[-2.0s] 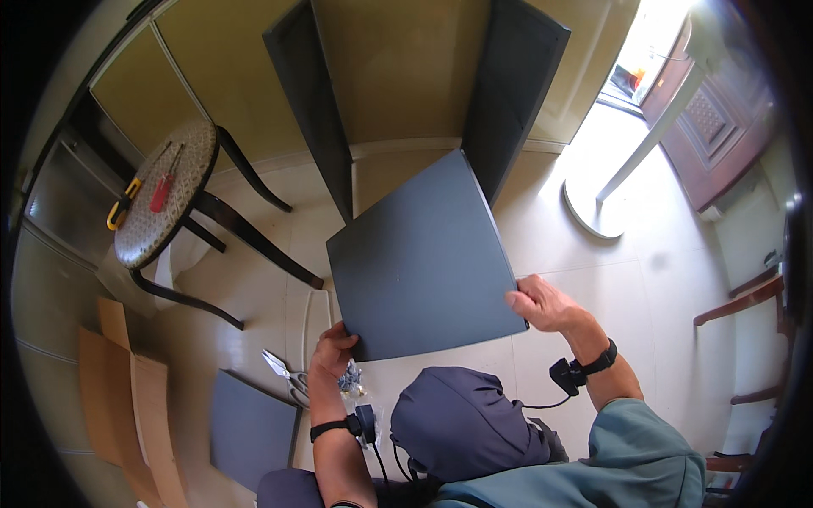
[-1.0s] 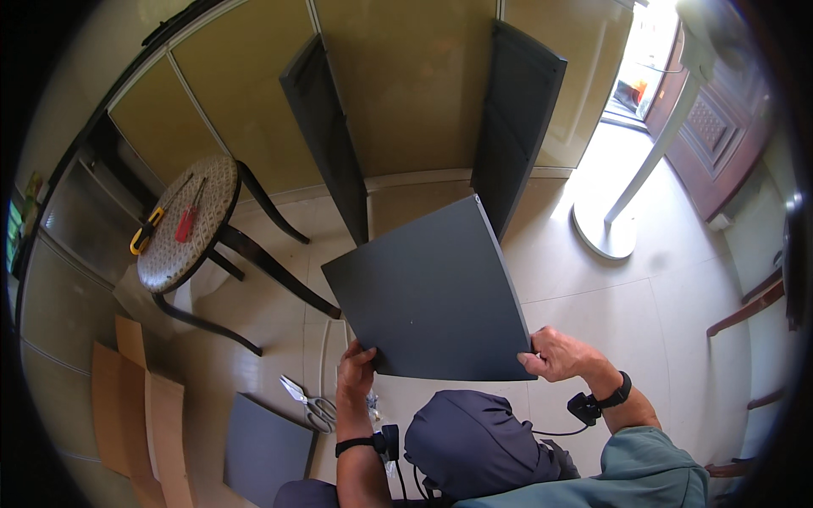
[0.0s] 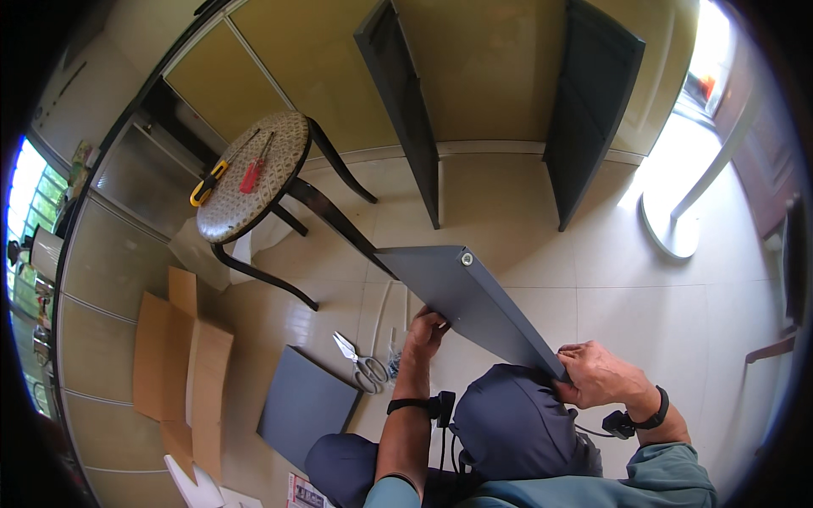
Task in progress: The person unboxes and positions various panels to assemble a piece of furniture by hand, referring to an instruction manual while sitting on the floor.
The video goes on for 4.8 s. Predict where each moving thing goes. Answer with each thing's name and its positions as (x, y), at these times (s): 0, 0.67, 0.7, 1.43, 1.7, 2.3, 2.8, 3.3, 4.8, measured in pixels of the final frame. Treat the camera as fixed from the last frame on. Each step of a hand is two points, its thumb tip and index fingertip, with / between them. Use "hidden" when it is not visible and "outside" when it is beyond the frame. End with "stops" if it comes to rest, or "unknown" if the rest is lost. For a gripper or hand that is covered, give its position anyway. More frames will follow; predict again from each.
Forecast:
flat dark gray shelf panel: (462, 300) (455, 297) (454, 296) (468, 295) (482, 293) (484, 274) (438, 315) (457, 308) (499, 259)
left hand: (440, 319)/(446, 302) (441, 318)/(447, 302) (441, 317)/(446, 301) (442, 318)/(448, 297) (443, 315)/(444, 295) (411, 322)/(416, 305) (363, 334)/(380, 326) (404, 323)/(411, 324) (425, 319)/(437, 308)
right hand: (557, 385)/(559, 370) (559, 382)/(562, 367) (560, 381)/(562, 365) (572, 376)/(577, 366) (575, 369)/(580, 364) (586, 288)/(576, 291) (536, 322)/(529, 333) (520, 343)/(523, 341) (559, 249)/(543, 264)

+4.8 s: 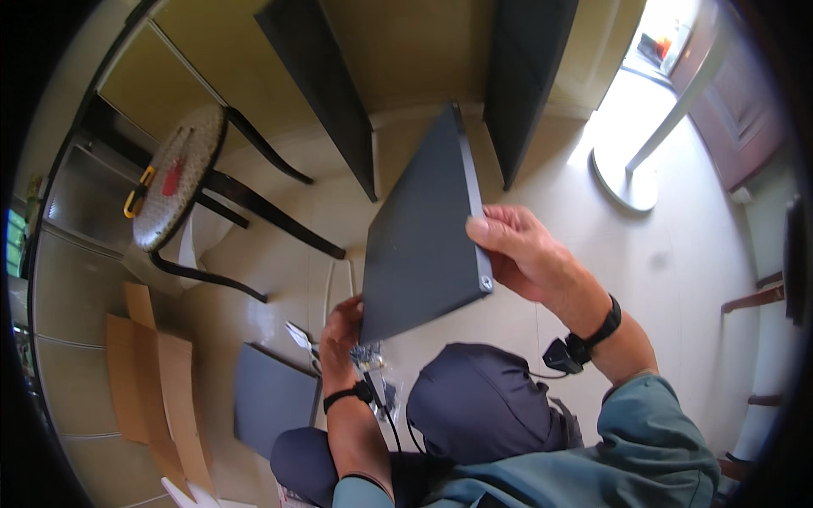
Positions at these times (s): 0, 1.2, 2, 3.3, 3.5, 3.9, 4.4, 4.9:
flat dark gray shelf panel: (419, 237) (461, 201) (538, 107) (399, 18) (387, 26) (376, 41) (392, 48) (396, 49)
dark gray side panel with rails: (328, 89) (328, 89) (328, 89) (288, 78) (286, 78) (287, 75) (295, 73) (297, 69)
left hand: (356, 310)/(368, 296) (344, 292)/(342, 262) (217, 51)/(183, 56) (237, 33)/(231, 49) (232, 37)/(227, 54) (233, 35)/(228, 51) (242, 31)/(235, 47) (246, 28)/(239, 44)
right hand: (475, 221)/(459, 241) (575, 301)/(561, 282) (597, 199)/(560, 210) (449, 41)/(434, 59) (432, 39)/(417, 52) (424, 52)/(410, 64) (439, 67)/(424, 73) (440, 65)/(423, 73)

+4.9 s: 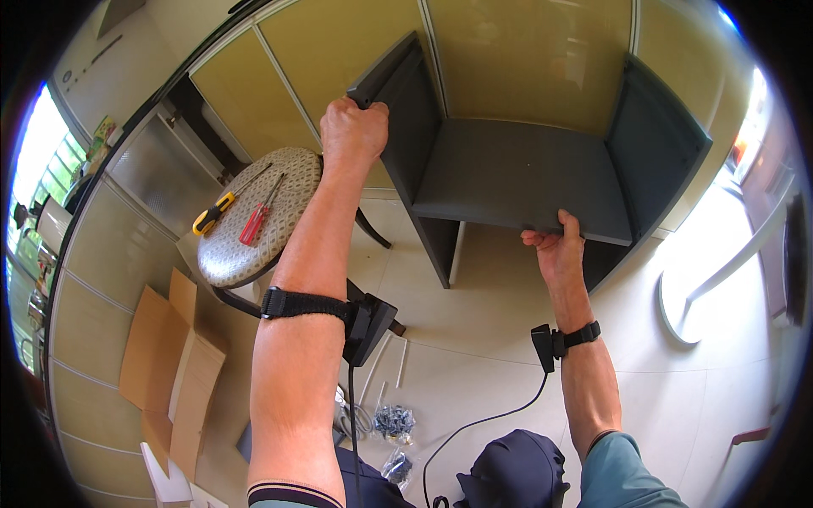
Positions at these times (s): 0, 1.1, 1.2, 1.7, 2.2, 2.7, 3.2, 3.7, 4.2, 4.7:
flat dark gray shelf panel: (525, 175) (523, 170) (522, 170) (522, 176) (516, 176) (548, 225) (593, 279) (589, 228) (558, 179) (543, 180)
dark gray side panel with rails: (413, 150) (416, 155) (415, 155) (416, 159) (410, 157) (447, 156) (450, 162) (431, 159) (437, 156) (429, 160)
left hand: (375, 107)/(363, 120) (381, 109)/(372, 122) (379, 109)/(370, 120) (381, 110)/(372, 123) (374, 110)/(363, 123) (418, 105)/(403, 121) (417, 108)/(396, 119) (398, 102)/(385, 121) (409, 107)/(393, 118) (394, 109)/(380, 119)
right hand: (563, 210)/(544, 210) (564, 206)/(547, 204) (564, 206)/(546, 205) (561, 212)/(546, 211) (552, 213)/(540, 211) (571, 247)/(563, 244) (614, 307)/(605, 305) (628, 270)/(617, 270) (596, 216)/(587, 211) (577, 214)/(569, 208)

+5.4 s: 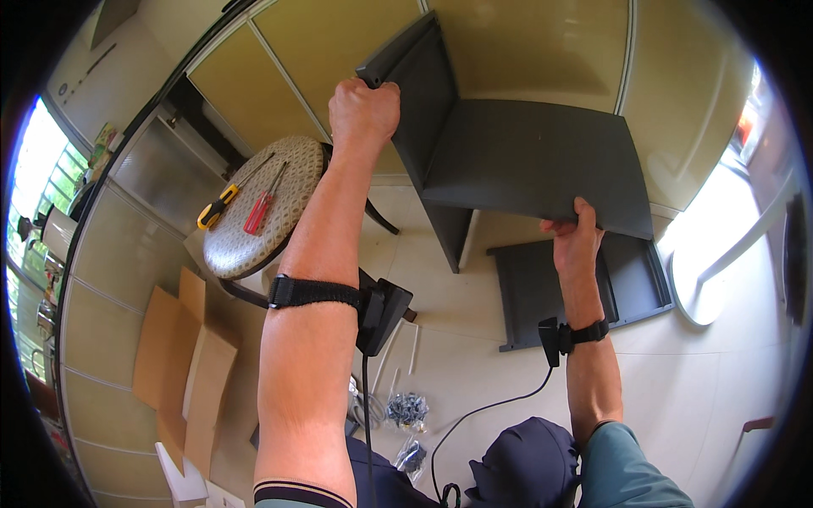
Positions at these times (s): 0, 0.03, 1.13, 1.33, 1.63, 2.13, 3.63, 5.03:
dark gray side panel with rails: (424, 140) (425, 139) (418, 139) (417, 139) (416, 139) (422, 136) (436, 129) (444, 130)
left hand: (387, 90)/(375, 103) (387, 89)/(374, 102) (382, 88)/(366, 104) (378, 91)/(367, 103) (378, 92)/(369, 106) (396, 92)/(382, 102) (448, 162)/(428, 170) (458, 163)/(442, 169)
right hand: (578, 199)/(572, 190) (578, 200)/(572, 191) (572, 187)/(565, 178) (569, 184)/(561, 177) (567, 184)/(559, 179) (573, 181)/(565, 176) (594, 177)/(568, 179) (650, 199)/(621, 199)

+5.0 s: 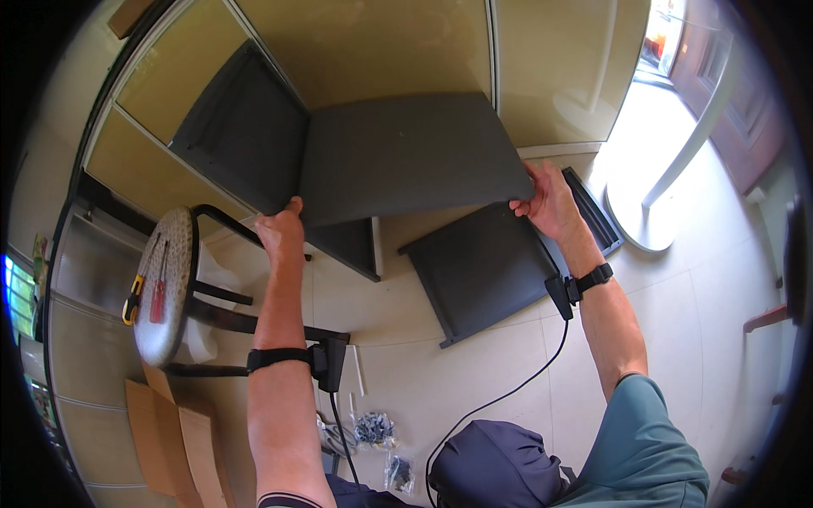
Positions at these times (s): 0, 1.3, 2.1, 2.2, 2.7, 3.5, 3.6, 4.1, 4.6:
flat dark gray shelf panel: (409, 152) (395, 140) (325, 197) (315, 195) (380, 158) (394, 149) (382, 152) (354, 170) (368, 164)
dark gray side panel with rails: (273, 165) (266, 173) (230, 240) (220, 243) (259, 196) (268, 176) (260, 178) (247, 200) (250, 195)
left hand: (296, 197)/(288, 207) (283, 205)/(283, 219) (249, 265)/(255, 271) (245, 271)/(252, 275) (278, 235)/(278, 241) (284, 215)/(278, 221) (276, 218)/(270, 223) (282, 254)/(253, 226) (288, 232)/(261, 227)
right hand: (546, 156)/(508, 166) (521, 139)/(513, 130) (429, 172)/(424, 160) (418, 179)/(414, 168) (523, 152)/(510, 142) (525, 147)/(514, 135) (515, 149)/(505, 138) (502, 157)/(496, 150) (513, 155)/(507, 149)

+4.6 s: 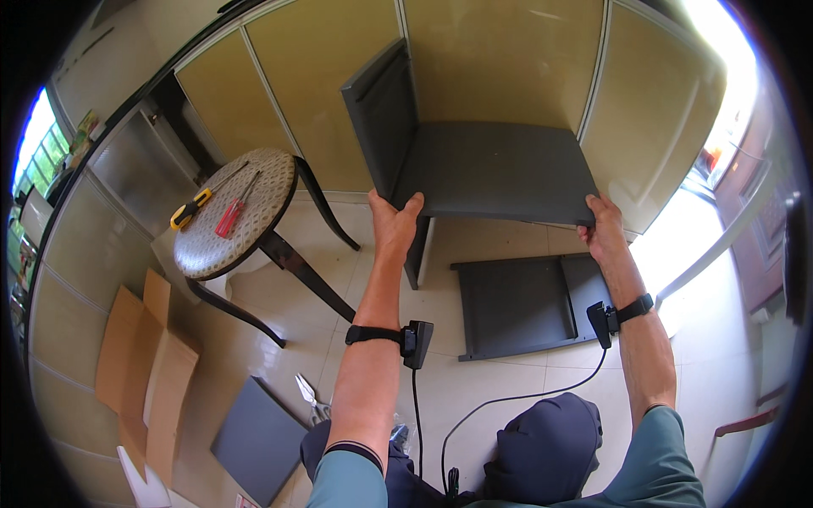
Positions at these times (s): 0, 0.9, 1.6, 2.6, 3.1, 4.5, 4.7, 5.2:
flat dark gray shelf panel: (495, 168) (500, 170) (506, 172) (514, 176) (516, 175) (518, 177) stops
dark gray side panel with rails: (394, 155) (394, 155) (400, 149) (413, 148) (411, 145) (397, 149) stops
dark gray side panel with rails: (536, 305) (536, 305) (536, 305) (536, 305) (541, 303) (616, 210) (611, 204) (611, 200)
left hand: (419, 193)/(386, 185) (412, 191)/(403, 188) (412, 192)/(403, 190) (419, 186)/(409, 182) (420, 185)/(409, 179) (415, 187)/(407, 183) stops
right hand: (589, 194)/(584, 191) (591, 194)/(586, 193) (594, 196)/(585, 202) (605, 313)/(602, 326) (610, 321)/(610, 322) (652, 217)/(646, 227) (645, 206)/(641, 216) (643, 198)/(639, 211)

